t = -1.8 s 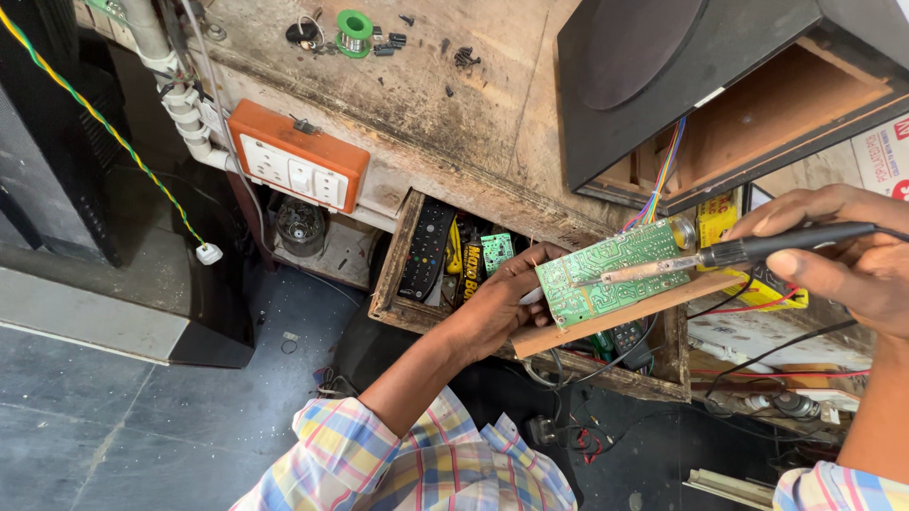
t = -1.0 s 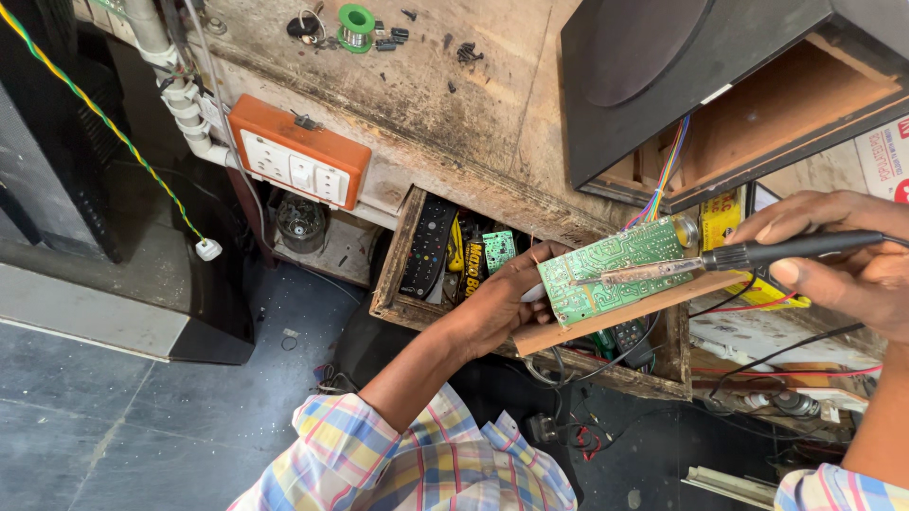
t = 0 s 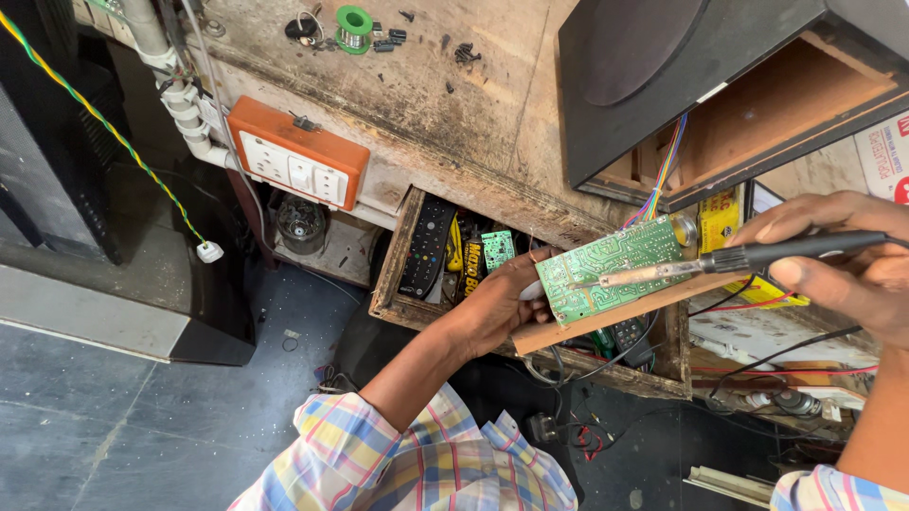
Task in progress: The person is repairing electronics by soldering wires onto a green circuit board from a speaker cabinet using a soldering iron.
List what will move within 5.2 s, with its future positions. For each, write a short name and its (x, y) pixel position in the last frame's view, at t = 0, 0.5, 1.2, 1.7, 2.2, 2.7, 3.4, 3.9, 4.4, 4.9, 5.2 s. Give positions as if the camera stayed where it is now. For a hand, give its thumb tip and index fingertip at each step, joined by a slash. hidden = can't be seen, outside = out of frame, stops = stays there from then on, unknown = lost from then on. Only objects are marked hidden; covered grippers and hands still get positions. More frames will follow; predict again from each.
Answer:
soldering iron with black handle: (721, 261) (717, 259) (715, 258) (841, 304) (834, 400) outside hidden hidden hidden hidden hidden
green circuit board on brown panel: (616, 277) (615, 277) (617, 277) (604, 271) (591, 267) (578, 286) (598, 291) (676, 300) (660, 296) (653, 290) (633, 278)
white and blue desoldering wick spool: (531, 291) (531, 291) (533, 290) (512, 283) (490, 274) (467, 267) hidden hidden (529, 200) (558, 157) hidden
small yellow and black transformer: hidden hidden hidden hidden hidden hidden hidden (567, 249) (579, 186) (552, 162) (537, 148)
left hand: (545, 263)/(565, 270) (547, 265)/(565, 272) (548, 265)/(564, 271) (525, 254)/(543, 253) (543, 245)/(553, 246) (545, 236)/(547, 243) (560, 245)/(559, 250) (609, 240)/(610, 258) (636, 169)/(629, 196) (662, 174)/(613, 175) (585, 131)/(555, 151)
right hand: (779, 266)/(769, 239) (777, 260)/(763, 236) (769, 259)/(761, 241) outside/(895, 307) (854, 429)/(847, 418) outside outside (729, 334)/(779, 300) (723, 339)/(753, 331) (711, 330)/(736, 329) (673, 327)/(702, 320)

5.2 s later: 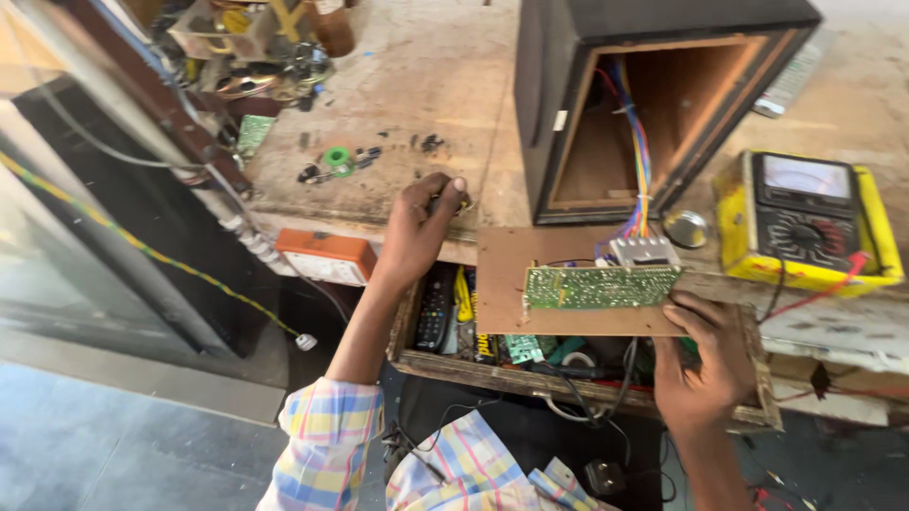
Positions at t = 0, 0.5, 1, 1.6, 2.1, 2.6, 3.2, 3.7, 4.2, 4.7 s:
green circuit board on brown panel: (589, 284) (588, 284) (587, 287) (582, 285) (594, 284) (582, 281) (551, 268) stops
small yellow and black transformer: (463, 203) (463, 192) (462, 182) stops
left hand: (460, 183)/(458, 204) (476, 169)/(464, 172) (428, 142)/(426, 151) (438, 167)/(437, 146) (464, 310)/(484, 288) (462, 327)/(470, 305) (460, 311)/(453, 290) (453, 309)/(450, 289) (452, 310)/(450, 292) (460, 321)/(458, 307)
right hand: (660, 322)/(675, 306) (650, 321)/(663, 306) (664, 317)/(671, 307) (679, 322)/(687, 308) (682, 339)/(690, 316) (679, 314)/(692, 295) (628, 301)/(649, 275) (635, 300)/(658, 273) (634, 303)/(658, 281) (633, 299)/(652, 280)

